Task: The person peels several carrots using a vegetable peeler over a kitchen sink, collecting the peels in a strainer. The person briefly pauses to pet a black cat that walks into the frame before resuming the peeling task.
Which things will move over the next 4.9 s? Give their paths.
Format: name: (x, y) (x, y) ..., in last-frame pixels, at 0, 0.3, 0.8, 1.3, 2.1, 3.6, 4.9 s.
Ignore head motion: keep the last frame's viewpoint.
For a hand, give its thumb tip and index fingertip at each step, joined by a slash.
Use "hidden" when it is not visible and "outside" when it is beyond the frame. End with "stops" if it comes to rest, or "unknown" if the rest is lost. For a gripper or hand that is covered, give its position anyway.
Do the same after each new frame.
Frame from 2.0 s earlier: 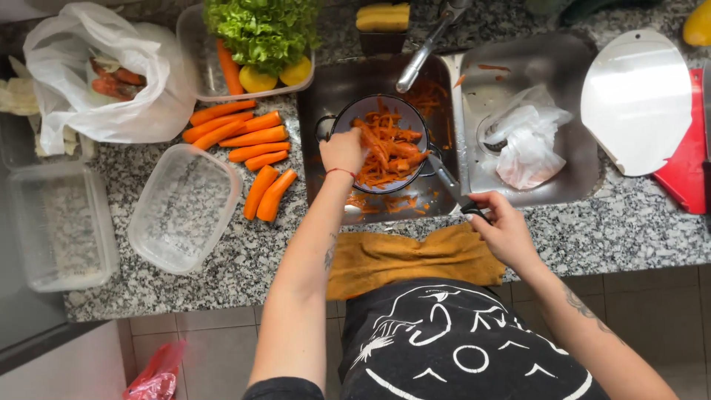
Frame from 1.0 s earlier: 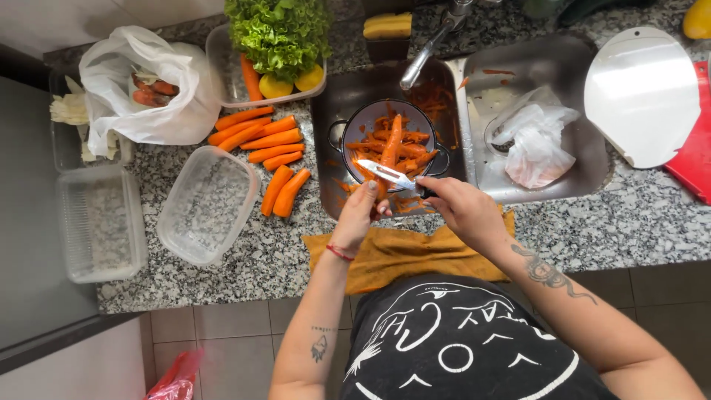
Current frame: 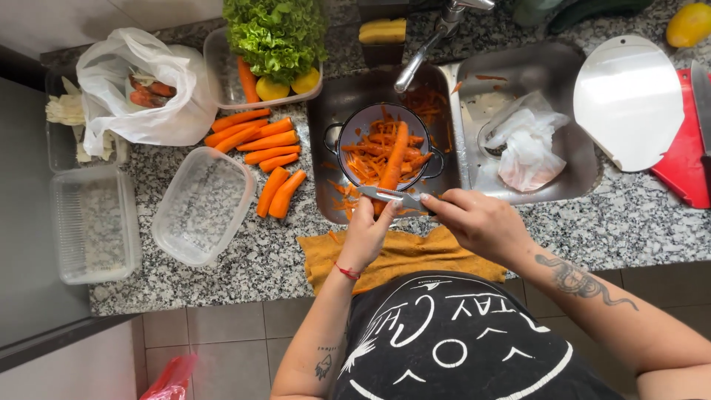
metal vegetable peeler with black handle: (404, 200) (425, 160) (399, 196) (421, 155) (408, 162) (413, 160) (407, 184)
slender tapered carrot: (393, 164) (396, 177) (387, 169) (382, 195) (384, 179) (386, 179) (389, 176)
left hand: (391, 203)/(387, 194) (391, 206)/(391, 200) (378, 206)/(383, 204) (369, 209)/(384, 202) (389, 208)/(374, 193) (370, 204)/(388, 198) (369, 205)/(394, 205)
right hand: (441, 214)/(428, 199) (462, 178)/(454, 166) (439, 206)/(426, 197) (454, 179)/(445, 165) (453, 180)/(439, 168) (451, 185)/(439, 171) (446, 189)/(427, 177)

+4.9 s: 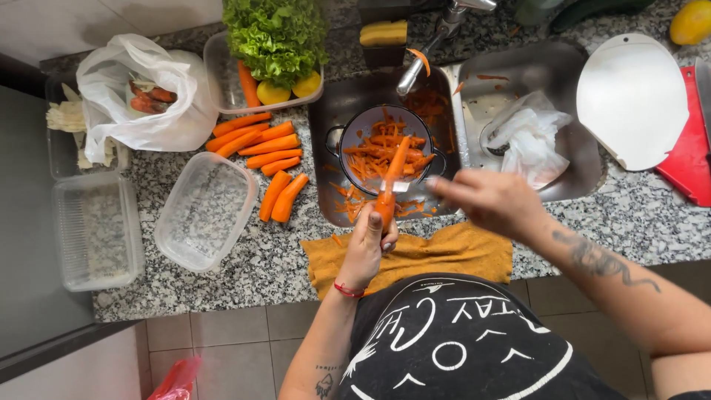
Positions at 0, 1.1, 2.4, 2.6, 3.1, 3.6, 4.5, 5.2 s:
metal vegetable peeler with black handle: (411, 188) (406, 190) (435, 135) (423, 159) (429, 132) (434, 174) (420, 158) (436, 135)
slender tapered carrot: (392, 180) (390, 185) (385, 193) (384, 197) (388, 199) (403, 197) (373, 196) (389, 200)
left hand: (372, 210)/(398, 209) (371, 205)/(399, 210) (366, 205)/(392, 224) (367, 203)/(388, 224) (372, 209)/(387, 233) (396, 223)/(396, 223) (381, 204)/(375, 184) (386, 215)/(396, 202)
right hand: (450, 193)/(431, 181) (454, 189)/(429, 182) (469, 159)/(456, 147) (464, 173)/(449, 161) (459, 159)/(451, 143) (431, 172)/(431, 187) (431, 189)/(432, 163) (463, 164)/(458, 149)

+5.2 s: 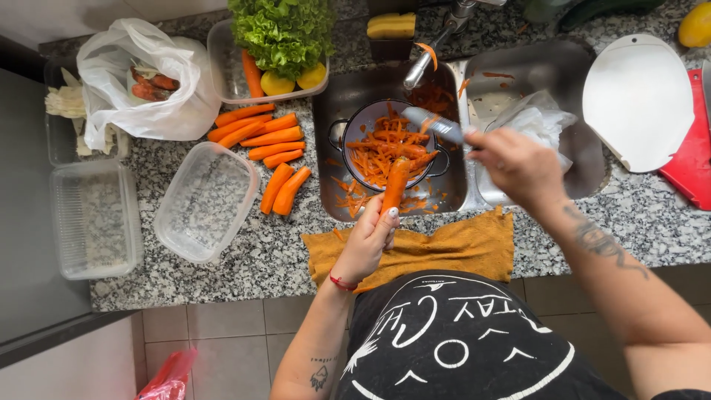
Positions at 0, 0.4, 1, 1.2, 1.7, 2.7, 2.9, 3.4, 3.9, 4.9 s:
metal vegetable peeler with black handle: (443, 129) (412, 198) (412, 160) (432, 157) (425, 166) (384, 182) (424, 136) (433, 133) (430, 133) (393, 169)
slender tapered carrot: (393, 193) (396, 188) (382, 187) (375, 194) (380, 191) (370, 173) (370, 176) (368, 179) (373, 175) (368, 178)
left hand: (390, 209)/(400, 196) (396, 210)/(405, 208) (385, 206)/(379, 198) (373, 203)/(375, 206) (380, 203)/(388, 201) (362, 190)/(375, 184) (361, 192)/(375, 193) (362, 193)/(372, 194) (361, 192)/(373, 198) (358, 187)/(372, 196)
right hand: (469, 160)/(465, 144) (449, 212)/(438, 195) (441, 184)/(441, 170) (451, 184)/(452, 166) (452, 191)/(450, 172) (419, 199)/(411, 182) (443, 165)/(441, 148) (450, 157)/(453, 144) (445, 165)/(445, 147) (422, 185)/(422, 176)

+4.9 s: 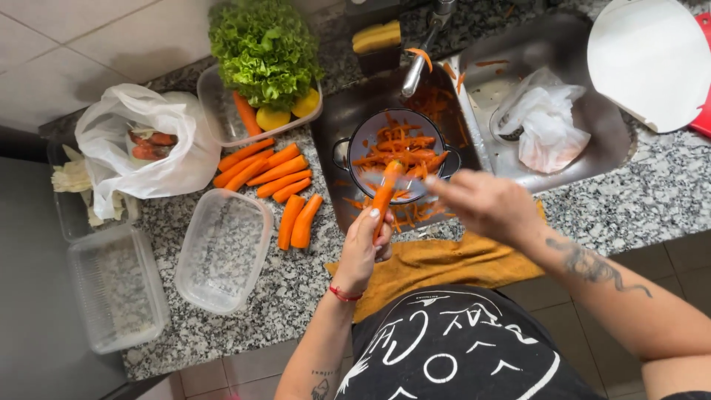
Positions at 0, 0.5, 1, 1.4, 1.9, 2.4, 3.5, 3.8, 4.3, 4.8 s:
metal vegetable peeler with black handle: (409, 183) (409, 189) (405, 196) (410, 189) (452, 129) (406, 174) (446, 134) (443, 131) (436, 159) (420, 158)
slender tapered carrot: (384, 197) (387, 194) (385, 193) (389, 193) (386, 199) (384, 190) (390, 201) (389, 201) (405, 200) (411, 198)
left hand: (376, 209)/(392, 215) (376, 208)/(396, 211) (380, 209)/(394, 212) (383, 211)/(395, 216) (377, 214)/(392, 222) (376, 212)/(391, 222) (376, 212)/(394, 231) (376, 212)/(389, 231) (387, 219)/(393, 204) (390, 216)/(396, 207)
right hand: (444, 194)/(441, 185) (445, 202)/(435, 183) (440, 212)/(430, 195) (446, 200)/(437, 183) (475, 155)/(471, 139) (449, 188)/(443, 175) (467, 167)/(460, 151) (464, 173)/(460, 155) (451, 178)/(443, 175) (433, 183)/(433, 192)

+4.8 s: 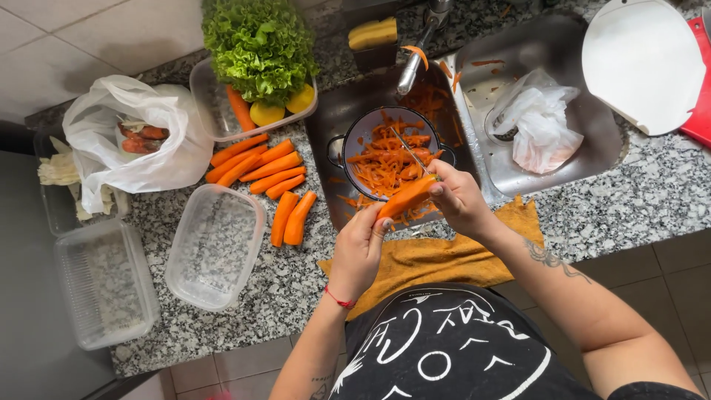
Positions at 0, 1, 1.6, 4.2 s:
metal vegetable peeler with black handle: (416, 158) hidden (460, 139) (506, 173)
slender tapered carrot: (405, 198) (421, 168) (261, 154) hidden
left hand: (385, 216)/(390, 207) (378, 213)/(376, 215) (276, 166)/(257, 148) unknown
right hand: (428, 183)/(427, 192) (432, 169)/(441, 153) (459, 171)/(470, 150) (524, 205)/(532, 178)

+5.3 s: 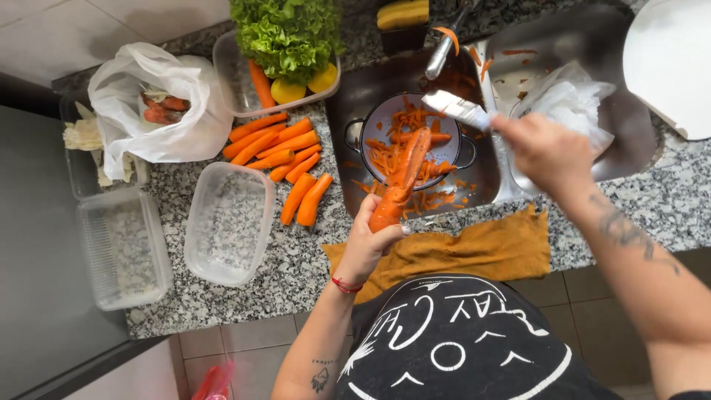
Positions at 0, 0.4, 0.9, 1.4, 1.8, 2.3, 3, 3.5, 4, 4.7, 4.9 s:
metal vegetable peeler with black handle: (467, 112) (412, 190) (420, 184) (431, 164) (410, 210) (426, 177) (454, 123) (483, 96) (488, 102) (485, 99) (404, 208)
left hand: (408, 227)/(394, 209) (405, 212)/(403, 202) (411, 219)/(398, 202) (408, 224)/(401, 209) (415, 225)/(406, 210) (392, 209)/(400, 198) (405, 222)/(394, 204) (403, 219)/(398, 209) (404, 230)/(402, 208) (405, 230)/(397, 222) (403, 224)/(389, 203)
right hand: (505, 140)/(484, 126) (476, 201)/(447, 191) (481, 189)/(452, 179) (491, 177)/(462, 168) (474, 212)/(444, 206) (487, 190)/(458, 179) (502, 150)/(476, 138) (525, 129)/(507, 113) (523, 129)/(504, 115) (514, 133)/(501, 116) (470, 200)/(441, 195)

